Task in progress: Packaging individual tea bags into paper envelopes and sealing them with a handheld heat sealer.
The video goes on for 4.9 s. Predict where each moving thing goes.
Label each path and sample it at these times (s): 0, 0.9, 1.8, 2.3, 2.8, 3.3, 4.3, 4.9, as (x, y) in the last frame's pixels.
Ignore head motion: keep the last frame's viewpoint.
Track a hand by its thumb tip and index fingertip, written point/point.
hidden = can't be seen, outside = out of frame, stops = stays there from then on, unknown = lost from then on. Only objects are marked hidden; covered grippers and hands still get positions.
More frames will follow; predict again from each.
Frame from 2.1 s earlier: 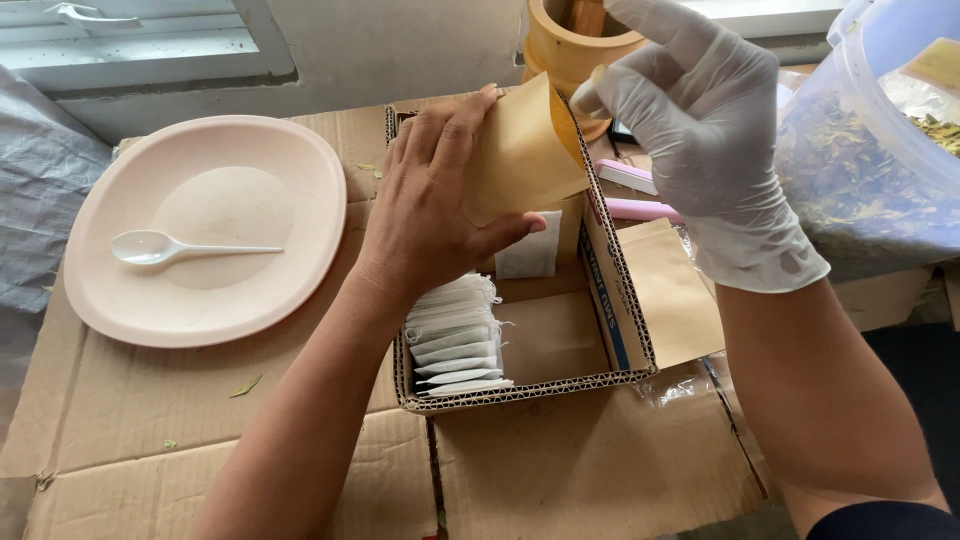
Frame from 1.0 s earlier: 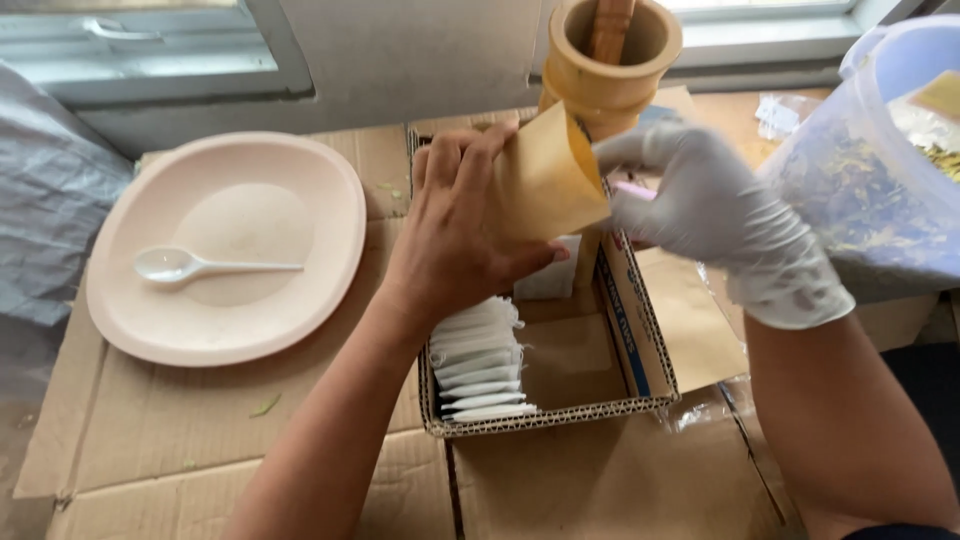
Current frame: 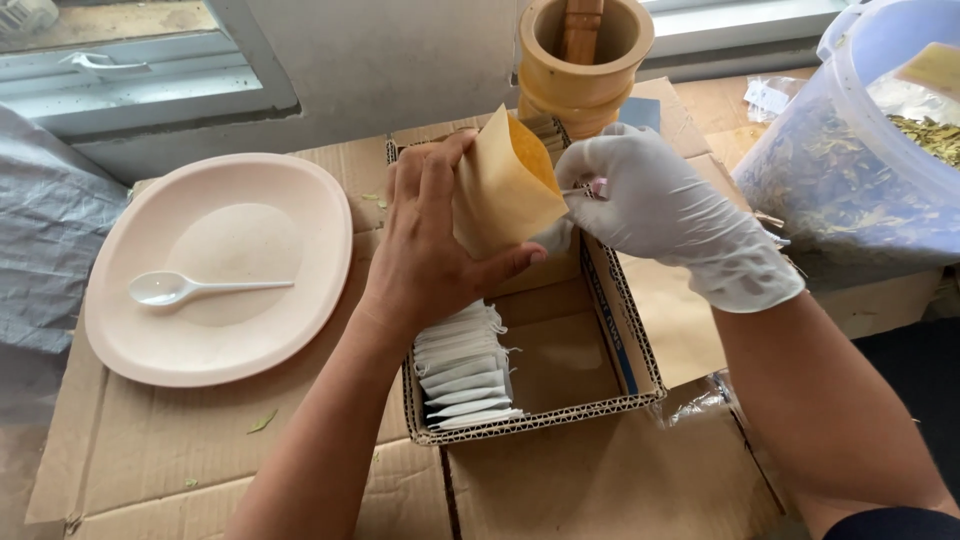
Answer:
brown paper envelope: (506, 183) (512, 188) (516, 203) (519, 215) (512, 213) (512, 216) (512, 214) (506, 220)
white tea bag: (552, 235) (598, 98) (591, 108) (574, 118) (564, 135) (547, 139) (556, 117) (529, 166)
left hand: (541, 253)/(470, 137) (544, 260)/(471, 142) (555, 285)/(490, 153) (559, 300)/(494, 165) (555, 292)/(484, 157) (557, 289)/(483, 163) (560, 294)/(484, 163) (558, 298)/(470, 160)
right hand: (573, 196)/(563, 195) (626, 78)/(641, 50) (619, 78)/outside (614, 95)/(626, 49) (573, 134)/outside (559, 152)/(557, 117) (543, 155)/(581, 93) (499, 203)/(577, 47)

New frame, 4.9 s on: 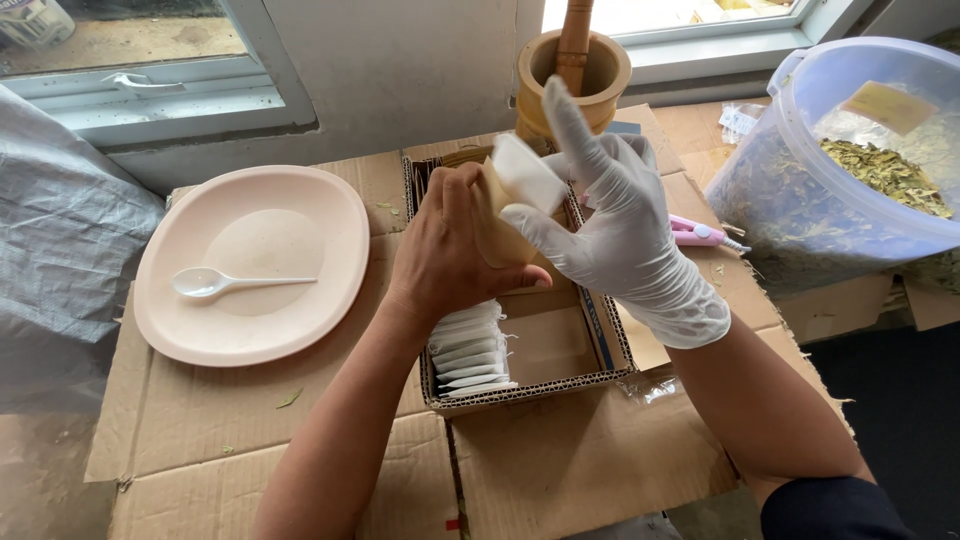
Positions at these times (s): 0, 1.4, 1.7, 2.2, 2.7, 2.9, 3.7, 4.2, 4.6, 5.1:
brown paper envelope: (507, 222) (507, 246) (507, 247) (504, 244) (504, 243) (502, 248) (522, 193) stops
white tea bag: (526, 179) (527, 208) (520, 216) hidden hidden hidden hidden hidden hidden hidden
left hand: (549, 286)/(479, 173) (492, 215)/(494, 207) (486, 212)/(489, 210) (484, 212)/(481, 218) (488, 212)/(484, 219) (489, 219)/(491, 218) (503, 253)/(490, 154) (522, 243)/(486, 149) (522, 251)/(481, 158) (525, 249)/(481, 160)
right hand: (503, 207)/(561, 96) (527, 213)/(513, 144) (529, 240)/(507, 151) (516, 245)/(503, 140) (526, 240)/(502, 147) (521, 263)/(498, 157) (522, 226)/(545, 96) (516, 214)/(561, 84) (515, 215)/(563, 75) (520, 205)/(562, 74)

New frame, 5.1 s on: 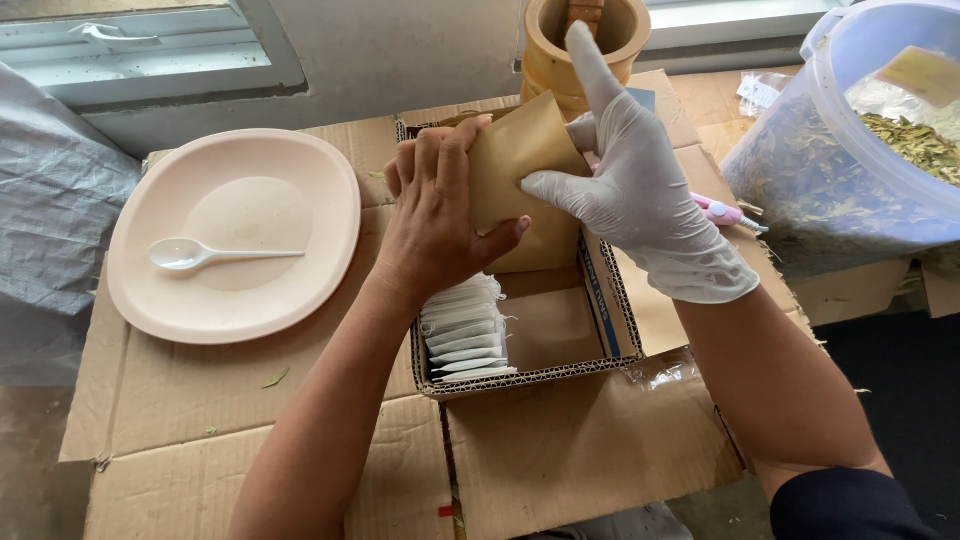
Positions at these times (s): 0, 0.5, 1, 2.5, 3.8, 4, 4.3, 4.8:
brown paper envelope: (523, 162) (511, 154) (523, 213) (520, 225) (554, 252) stops
pink handheld heat sealer: (713, 210) (713, 210) (713, 210) hidden (707, 183) (722, 184) (707, 189) (710, 179)
left hand: (529, 228)/(483, 126) (533, 220)/(465, 128) (509, 213)/(496, 162) (496, 197)/(484, 172) (726, 190)/(669, 153) (758, 202)/(671, 193) (711, 200)/(651, 201) (661, 226)/(672, 171)
right hand: (527, 178)/(579, 25) (557, 149)/(608, 6) (545, 175)/(540, 67) (537, 184)/(526, 117) (701, 180)/(695, 136) (701, 202)/(693, 153) (691, 226)/(673, 172) (689, 216)/(681, 164)

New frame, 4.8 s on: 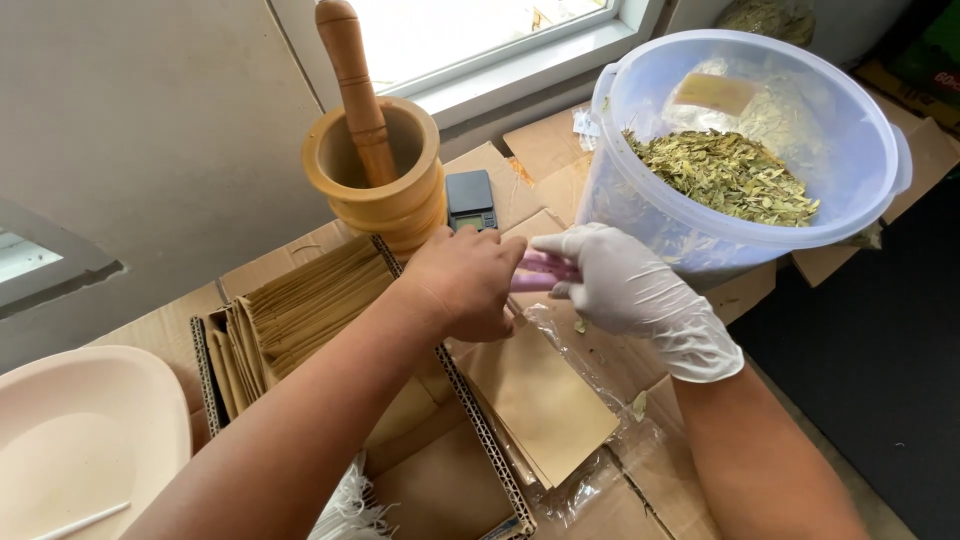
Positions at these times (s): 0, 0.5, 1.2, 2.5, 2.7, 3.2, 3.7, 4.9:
brown paper envelope: (411, 408) (411, 408) (363, 407) (378, 411) (382, 410) (366, 416) (360, 421) (351, 425)
pink handheld heat sealer: (543, 273) (512, 298) (364, 345) (367, 381) (357, 384) (345, 396) (346, 390) (336, 399)
left hand: (516, 332)/(511, 264) (480, 336)/(461, 264) (333, 420)/(302, 385) (317, 427)/(309, 428) (323, 426)/(313, 426) (321, 424)/(302, 424) (322, 425)/(298, 426) (339, 439)/(278, 390)
right hand: (546, 302)/(520, 251) (482, 349)/(469, 242) (372, 391)/(336, 303) (371, 412)/(366, 374) (367, 415)/(358, 376) (349, 416)/(328, 379) (350, 402)/(340, 377) (340, 403)/(342, 390)

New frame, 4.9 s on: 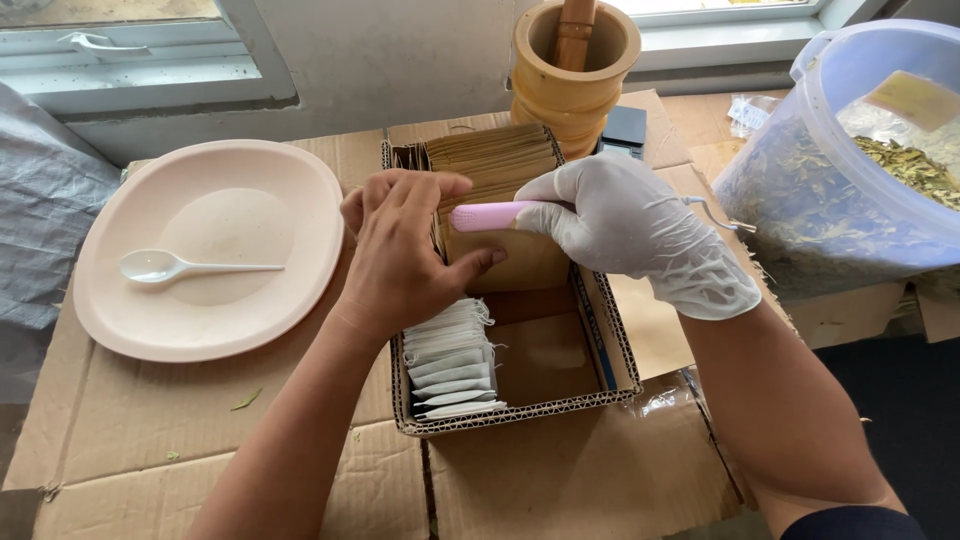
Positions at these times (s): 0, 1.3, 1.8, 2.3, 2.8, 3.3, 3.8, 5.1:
pink handheld heat sealer: (510, 216) (501, 208) (507, 201) (506, 197) (502, 204) (515, 207) (508, 211) (504, 208)
left hand: (497, 252)/(464, 195) (488, 236)/(454, 251) (484, 236)/(472, 232) (488, 234)/(459, 242) (489, 238)/(458, 244) (488, 230)/(498, 183) (467, 217)/(470, 168) (458, 195)/(449, 231)
right hand: (518, 216)/(511, 215) (515, 202)/(500, 189) (514, 201)/(533, 221) (522, 197)/(509, 190) (517, 201)/(509, 203) (518, 204)/(508, 163) (506, 213)/(498, 147) (512, 210)/(503, 139)

